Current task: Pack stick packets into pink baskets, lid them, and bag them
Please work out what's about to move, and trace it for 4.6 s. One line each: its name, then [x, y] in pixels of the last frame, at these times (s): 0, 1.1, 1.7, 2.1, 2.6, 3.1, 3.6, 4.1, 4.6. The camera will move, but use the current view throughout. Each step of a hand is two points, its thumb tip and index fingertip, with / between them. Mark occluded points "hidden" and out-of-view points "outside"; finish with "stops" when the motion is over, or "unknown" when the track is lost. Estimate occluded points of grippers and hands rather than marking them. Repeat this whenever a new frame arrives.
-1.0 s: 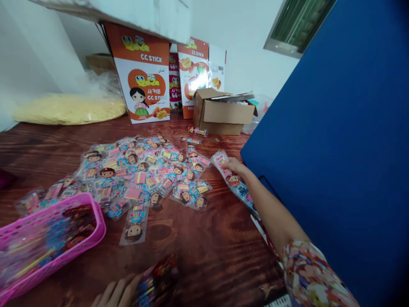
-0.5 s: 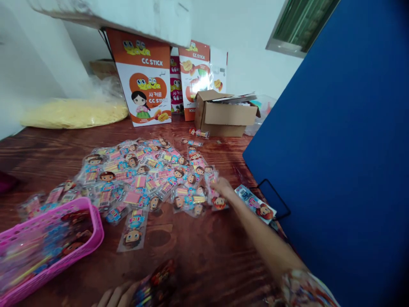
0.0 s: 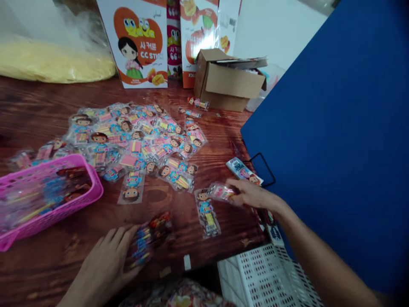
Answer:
pink plastic basket with stick packets: [45, 198] [45, 198] [45, 198] [45, 198] [45, 198] [45, 198] [45, 198] [50, 195] [58, 209]
bunch of colorful stick packets: [148, 240] [152, 247] [146, 248] [147, 247] [145, 250] [147, 248] [142, 252] [141, 249] [158, 211]
clear doll-print packet with pink sticks: hidden [136, 205] [125, 229] hidden hidden hidden hidden hidden hidden
left hand: [135, 257]/[138, 230] [143, 266]/[149, 232] [145, 270]/[147, 234] [147, 273]/[146, 234] [144, 270]/[134, 236] [143, 277]/[139, 237] [140, 271]/[134, 236] [20, 177]/[18, 169] unknown

